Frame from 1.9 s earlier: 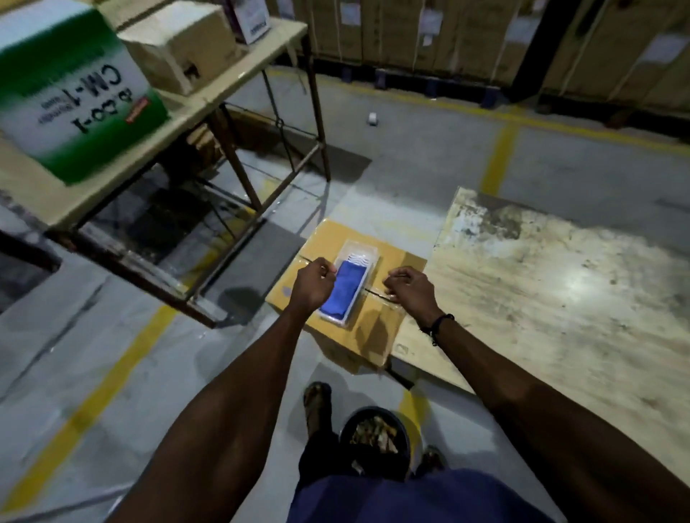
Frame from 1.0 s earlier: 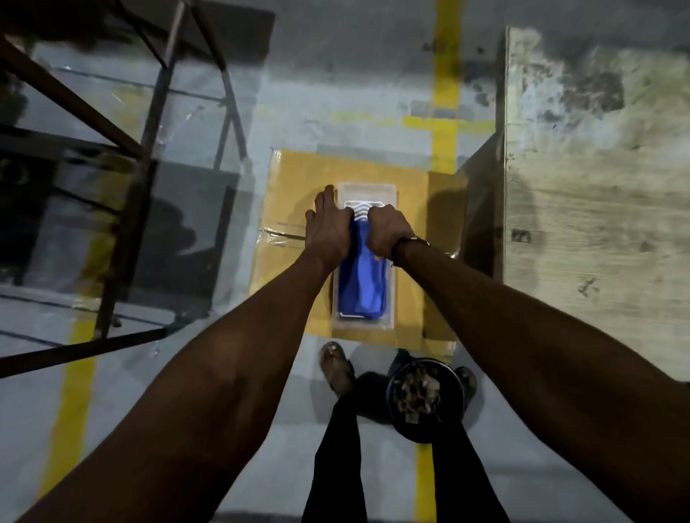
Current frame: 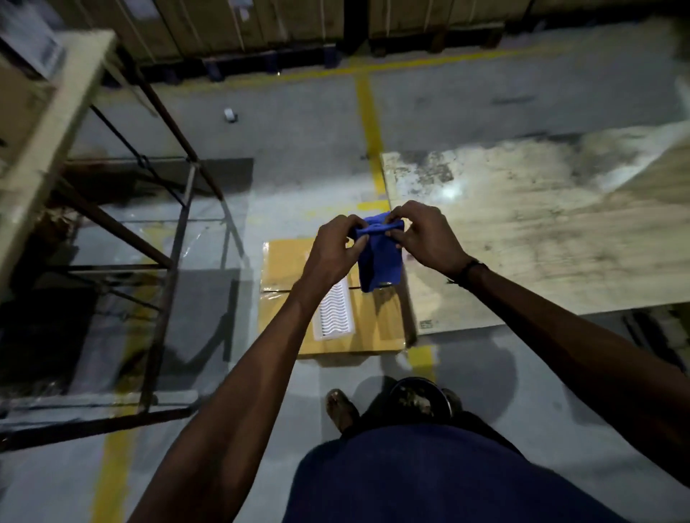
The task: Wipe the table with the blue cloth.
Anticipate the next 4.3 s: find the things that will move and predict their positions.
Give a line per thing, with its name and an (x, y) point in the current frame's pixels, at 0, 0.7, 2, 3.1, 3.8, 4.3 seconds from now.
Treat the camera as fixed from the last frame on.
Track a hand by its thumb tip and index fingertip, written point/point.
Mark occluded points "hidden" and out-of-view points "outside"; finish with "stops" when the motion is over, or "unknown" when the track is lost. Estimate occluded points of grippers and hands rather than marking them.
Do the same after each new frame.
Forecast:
blue cloth: (379, 250) (540, 239) (511, 278) (458, 283) stops
left hand: (362, 240)/(362, 231) (475, 237)/(472, 234) (485, 280)/(465, 233) (418, 294)/(410, 275) stops
right hand: (393, 234)/(390, 224) (574, 206)/(573, 205) (546, 283)/(541, 244) (426, 280)/(428, 259) stops

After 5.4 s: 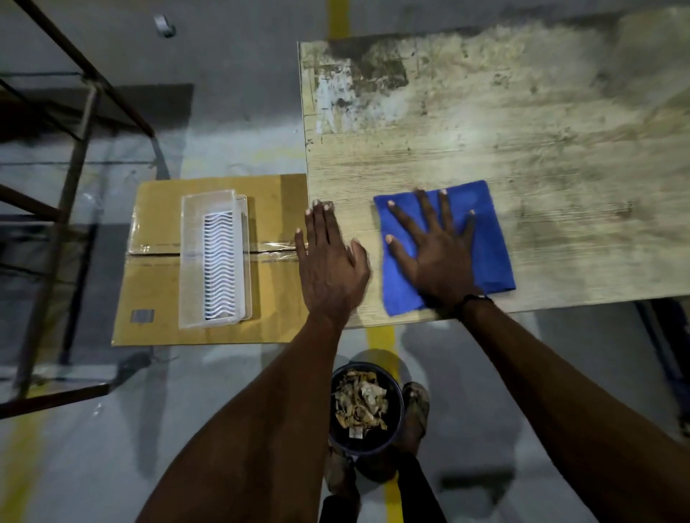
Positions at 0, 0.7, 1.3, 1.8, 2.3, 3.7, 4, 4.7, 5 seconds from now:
blue cloth: (444, 247) (435, 198) (389, 157) (382, 161) (411, 193) (441, 231) (449, 180) (360, 155) (373, 206)
left hand: (351, 242)/(322, 206) (349, 241)/(325, 207) (351, 240)/(327, 207) (351, 241)/(326, 206) (350, 241)/(325, 206) (349, 241)/(328, 207) (352, 239)/(328, 206) (305, 207)/(291, 184) (299, 198)/(288, 178)
right hand: (393, 237)/(399, 202) (388, 188)/(401, 156) (341, 152)/(351, 124) (333, 161)/(339, 131) (360, 191)/(368, 158) (388, 228)/(394, 191) (402, 168)/(415, 139) (309, 153)/(317, 123) (322, 203)/(331, 167)

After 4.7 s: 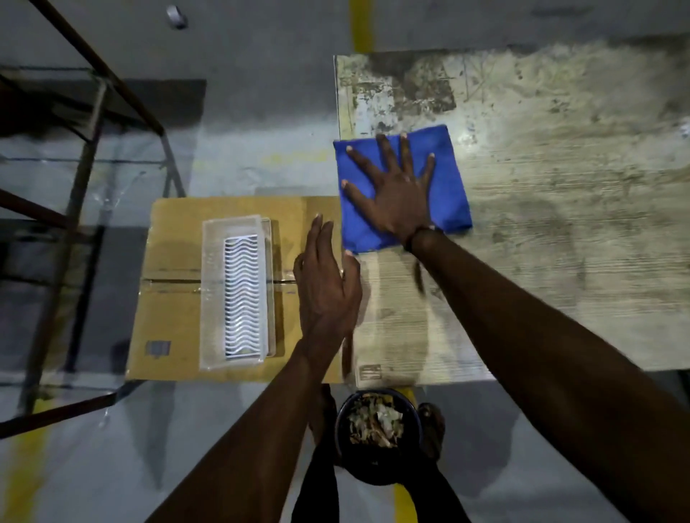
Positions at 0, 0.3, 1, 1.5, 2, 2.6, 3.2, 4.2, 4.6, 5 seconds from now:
blue cloth: (402, 188) (417, 248) (488, 269) (491, 190) (512, 141) (522, 159) (489, 194) (505, 231) (585, 272) (540, 270)
left hand: (345, 251)/(328, 222) (338, 241)/(325, 214) (384, 221)/(369, 186) stops
right hand: (347, 186)/(356, 150) (361, 243)/(371, 202) (428, 256)/(444, 214) (437, 177)/(452, 143) (465, 124)/(484, 95) (471, 144)/(489, 116) (437, 185)/(449, 151) (451, 217)/(468, 183) (532, 249)/(554, 214) (479, 262)/(491, 220)

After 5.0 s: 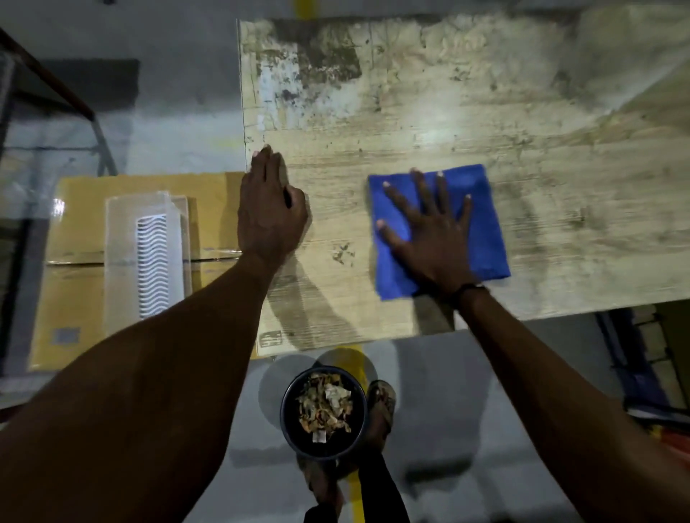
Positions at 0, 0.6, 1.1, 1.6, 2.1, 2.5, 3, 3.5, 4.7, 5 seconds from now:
blue cloth: (437, 231) (372, 128) (343, 63) (335, 51) (330, 76) (304, 65) (380, 57) (322, 60) (357, 103) (354, 72)
left hand: (289, 187)/(269, 156) (278, 134)/(257, 102) (279, 134)/(258, 100) (281, 131)/(259, 99) (280, 132)/(256, 98) (280, 130)/(254, 98) (279, 126)/(255, 95) (282, 131)/(255, 96) stops
right hand: (381, 226)/(392, 185) (321, 131)/(323, 93) (294, 65)/(296, 35) (285, 46)/(292, 16) (282, 80)/(283, 48) (253, 61)/(261, 29) (338, 28)/(361, 9) (268, 53)/(275, 24) (305, 100)/(316, 69) (304, 62)/(317, 35)

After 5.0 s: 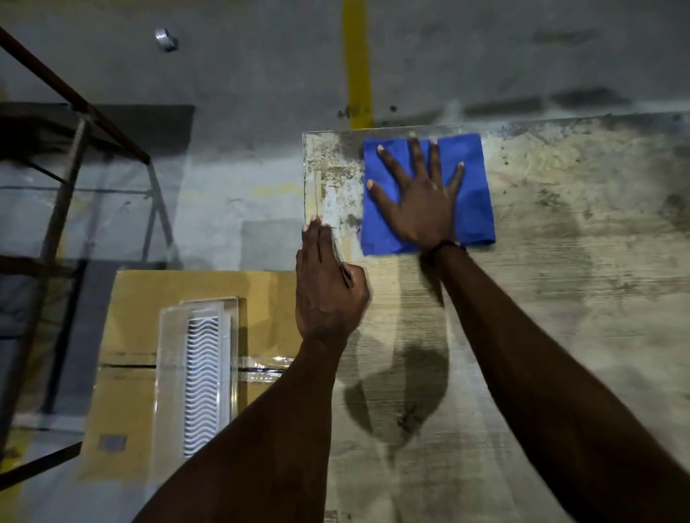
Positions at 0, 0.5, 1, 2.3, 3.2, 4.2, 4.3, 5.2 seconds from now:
blue cloth: (427, 194) (460, 178) (506, 240) (531, 161) (541, 242) (496, 242) (493, 298) (506, 277)
left hand: (344, 265)/(320, 225) (345, 264)/(320, 225) (396, 220)/(372, 186) (399, 218)/(375, 183) (399, 218)/(374, 183) (399, 221)/(374, 184) (398, 221)/(375, 185) (357, 319)/(345, 278)
right hand: (373, 186)/(388, 152) (409, 166)/(421, 135) (449, 227)/(464, 190) (482, 147)/(496, 116) (483, 232)/(499, 194) (439, 229)/(456, 190) (431, 285)/(446, 242) (452, 253)/(481, 219)

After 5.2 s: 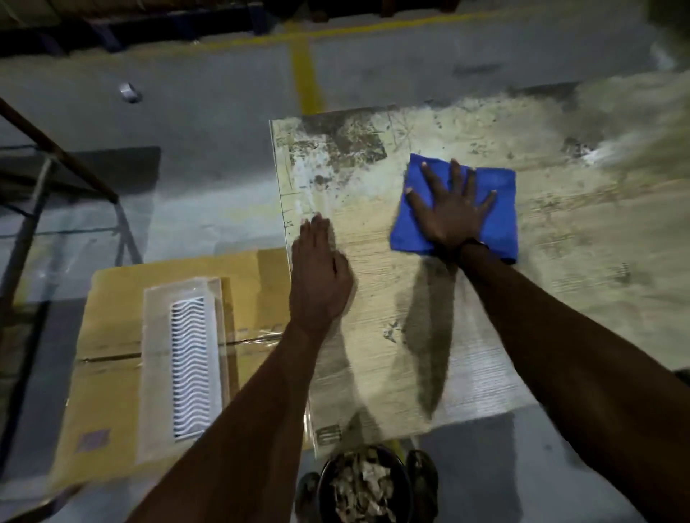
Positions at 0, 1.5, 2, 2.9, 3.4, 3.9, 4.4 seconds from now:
blue cloth: (456, 208) (597, 340) (639, 323) (555, 279) (535, 227) (481, 139) (518, 133)
left hand: (335, 253)/(321, 223) (364, 279)/(348, 248) (461, 284)/(436, 251) (457, 282)/(432, 250) (427, 180)/(403, 158) (427, 180)/(405, 154) (428, 177)/(405, 151)
right hand: (409, 193)/(428, 166) (536, 320)/(546, 281) (575, 313)/(578, 272) (500, 279)/(500, 239) (487, 221)/(491, 188) (441, 132)/(446, 110) (478, 121)/(487, 100)

